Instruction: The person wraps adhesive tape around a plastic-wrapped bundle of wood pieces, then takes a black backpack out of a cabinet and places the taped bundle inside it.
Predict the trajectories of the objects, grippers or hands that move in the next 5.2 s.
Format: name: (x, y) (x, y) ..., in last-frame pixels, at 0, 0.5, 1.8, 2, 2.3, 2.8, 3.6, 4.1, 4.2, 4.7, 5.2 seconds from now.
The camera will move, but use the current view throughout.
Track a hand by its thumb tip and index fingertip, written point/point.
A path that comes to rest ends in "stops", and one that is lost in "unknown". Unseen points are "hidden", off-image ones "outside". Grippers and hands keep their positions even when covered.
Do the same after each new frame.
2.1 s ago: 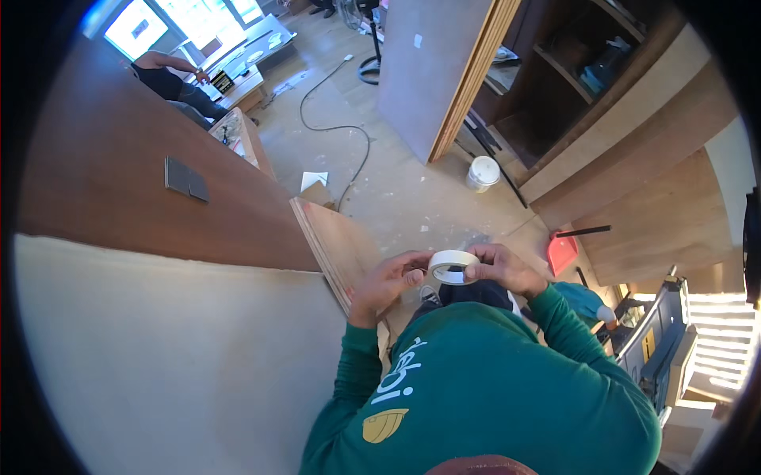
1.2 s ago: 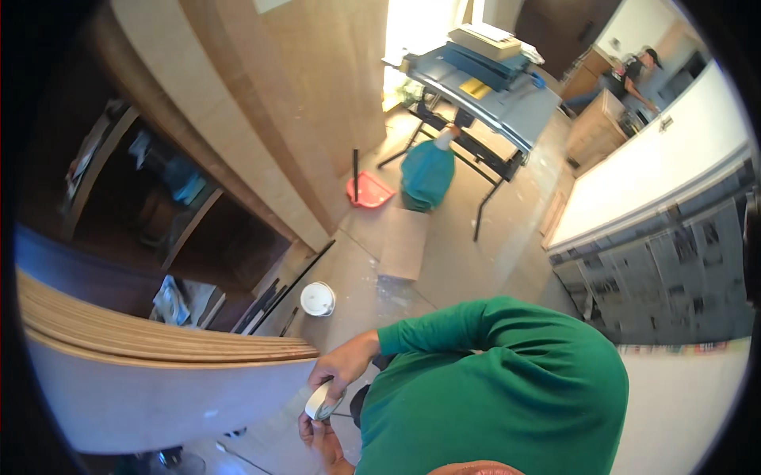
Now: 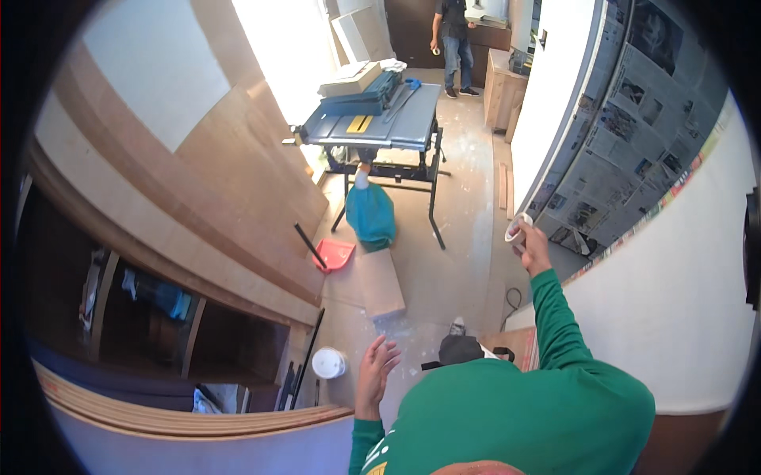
thin white tape roll: (518, 228) (571, 217) (608, 283) (604, 302) (631, 304) (655, 303) (650, 282) hidden hidden hidden hidden
cream masking tape roll: hidden hidden (600, 162) (618, 181) (637, 222) (665, 236) (647, 249) (613, 214) (611, 202) (548, 178) (495, 208)
left hand: (383, 349)/(384, 338) (456, 165)/(456, 170) (599, 163)/(606, 166) (618, 185)/(622, 184) (639, 225)/(636, 226) (669, 239)/(662, 239) (652, 250)/(644, 249) (614, 206)/(609, 215) (608, 194)/(606, 201) (561, 175)/(545, 176) (513, 208)/(492, 218)
right hand: (521, 221)/(519, 228) (567, 211)/(565, 214) (604, 282)/(607, 289) (602, 297)/(601, 305) (630, 305)/(630, 312) (656, 301)/(654, 309) (651, 278)/(653, 280) (623, 231)/(615, 225) (617, 216)/(605, 207) (541, 172)/(534, 184) (491, 204)/(487, 216)

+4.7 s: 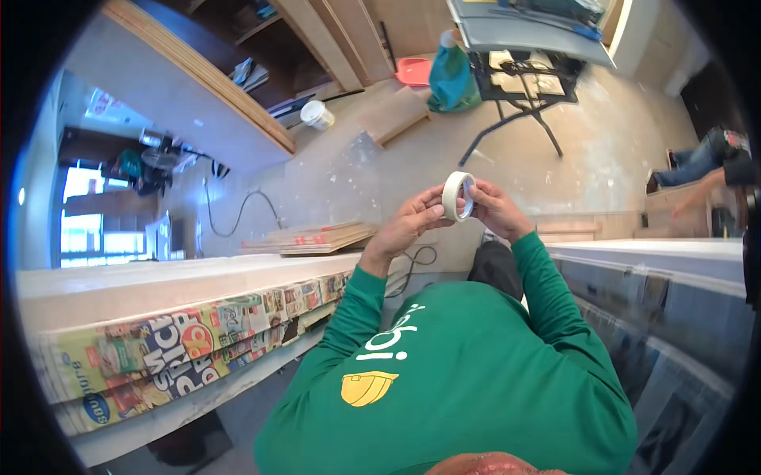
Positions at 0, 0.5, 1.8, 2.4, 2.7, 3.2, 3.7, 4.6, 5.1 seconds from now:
cream masking tape roll: (458, 196) (401, 138) (241, 114) (200, 116) (180, 123) (162, 165) (153, 188) (140, 193) (130, 201)
left hand: (442, 203)/(454, 186) (365, 139)/(357, 126) (240, 146)/(239, 154) (207, 129)/(208, 134) (181, 152)/(179, 155) (165, 173)/(164, 177) (153, 196)/(154, 205) (137, 197)/(140, 196) (131, 203)/(129, 199)
right hand: (473, 186)/(455, 182) (399, 129)/(389, 133) (232, 116)/(235, 120) (195, 115)/(196, 118) (174, 122)/(176, 125) (157, 168)/(160, 170) (150, 194)/(152, 195) (138, 188)/(141, 189) (131, 200)/(131, 197)

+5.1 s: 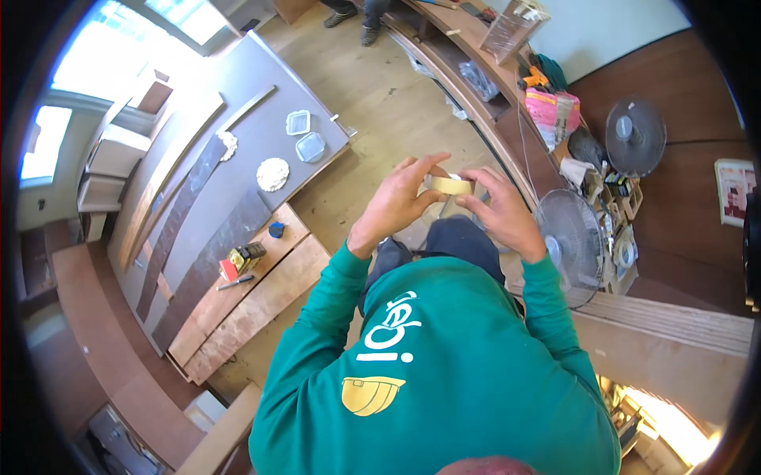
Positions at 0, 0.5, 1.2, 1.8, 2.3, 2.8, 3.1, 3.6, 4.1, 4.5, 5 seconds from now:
cream masking tape roll: (451, 185) (470, 116) (514, 50) (521, 29) (520, 8) (532, 10) (539, 14) (544, 22) stops
left hand: (444, 198)/(448, 156) (456, 121)/(463, 100) (502, 39)/(506, 31) (512, 18)/(516, 22) (510, 1)/(512, 2) (517, 6)/(521, 6) (525, 8)/(531, 6) (525, 18)/(531, 15) stops
right hand: (464, 199)/(463, 176) (490, 127)/(483, 114) (518, 68)/(513, 58) (523, 31)/(517, 27) (509, 4)/(510, 10) (517, 4)/(522, 7) (524, 12)/(529, 14) (528, 16)/(533, 20) stops

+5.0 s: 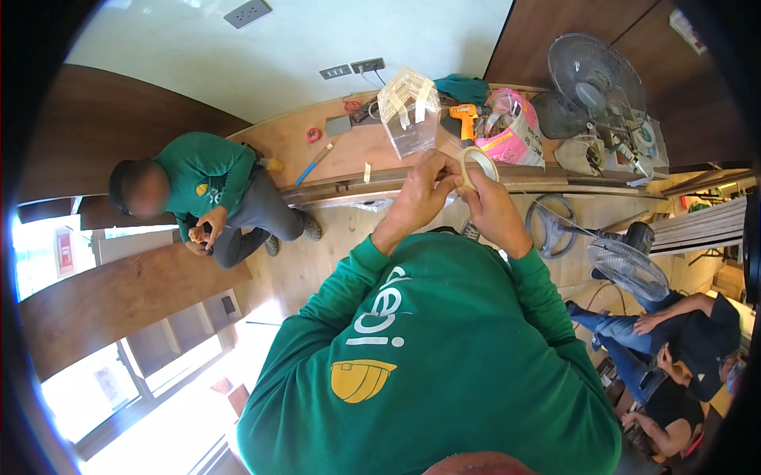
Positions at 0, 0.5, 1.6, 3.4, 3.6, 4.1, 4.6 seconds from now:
cream masking tape roll: (478, 169) (475, 160) (487, 161) (464, 209) (448, 208) (432, 167) (442, 112)
left hand: (456, 178)/(455, 165) (448, 158)/(451, 149) (451, 157)/(450, 143) (411, 172)/(403, 173) (397, 173)/(390, 174) (368, 118)/(361, 122) (377, 74)/(373, 78)
right hand: (463, 190)/(467, 177) (462, 182)/(466, 171) (475, 182)/(482, 172) (455, 207)/(457, 196) (439, 212)/(442, 207) (425, 159)/(424, 167) (435, 101)/(438, 112)

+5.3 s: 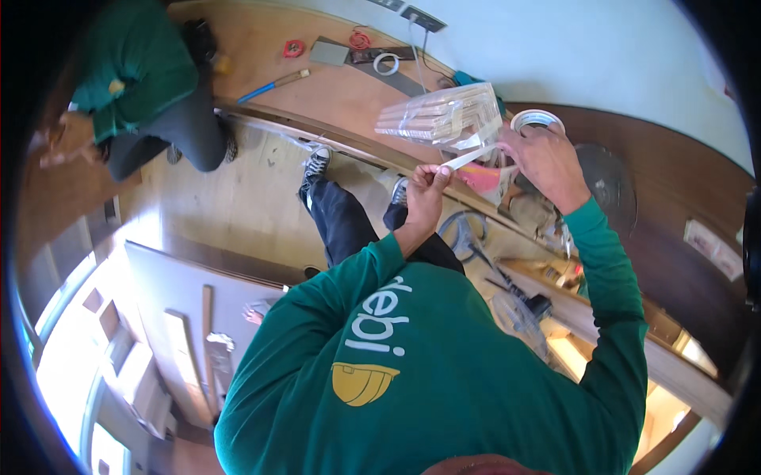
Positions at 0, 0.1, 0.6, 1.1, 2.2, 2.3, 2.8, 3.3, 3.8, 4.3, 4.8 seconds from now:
cream masking tape roll: (537, 128) (534, 117) (508, 93) (489, 78) (495, 55) (493, 51) (465, 39) (452, 64) (449, 67) (471, 74) (493, 129)
left hand: (445, 170)/(441, 172) (442, 160)/(439, 162) (433, 139)/(430, 140) (424, 111)/(411, 115) (463, 106)/(440, 89) (464, 105)/(440, 88) (454, 105)/(438, 96) (463, 115)/(451, 86) (469, 119)/(456, 93) stops
right hand: (507, 149)/(514, 142) (506, 140)/(513, 135) (485, 124)/(497, 115) (468, 100)/(482, 93) (473, 78)/(491, 63) (470, 73)/(489, 60) (451, 61)/(465, 52) (449, 83)/(444, 80) (458, 87)/(455, 86) (457, 89)/(453, 80) (493, 67)/(492, 66)

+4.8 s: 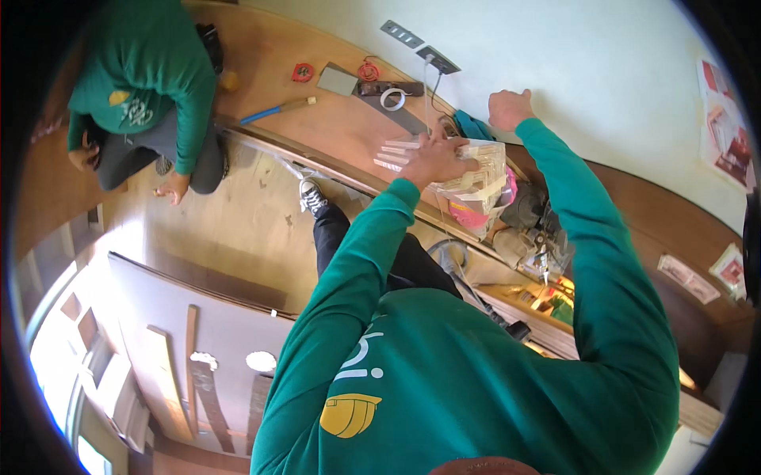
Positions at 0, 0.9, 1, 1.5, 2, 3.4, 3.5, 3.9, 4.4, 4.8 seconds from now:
cream masking tape roll: (493, 179) (510, 279) (498, 293) (463, 306) (436, 317) (422, 154) (434, 169) (438, 191) (406, 252) (403, 269)
plastic-wrapped bundle of wood pieces: (458, 171) (458, 171) (458, 171) (458, 171) (442, 160) (348, 118) (359, 132) (370, 150) (385, 152) (385, 162)
left hand: (476, 168)/(464, 143) (455, 121)/(458, 93) (489, 137)/(497, 106) (481, 147)/(485, 111) (491, 168)/(505, 111) (292, 52)/(293, 48) (297, 72)/(300, 69) (319, 91)/(317, 90) (397, 154)/(406, 123) (404, 169)/(417, 159)
right hand: (500, 119)/(499, 117) (515, 275)/(512, 270) (503, 285)/(500, 280) (463, 301)/(462, 297) (444, 312)/(439, 306) (418, 146)/(423, 147) (429, 160)/(436, 162) (431, 185)/(444, 186) (403, 248)/(411, 248) (399, 267)/(406, 264)

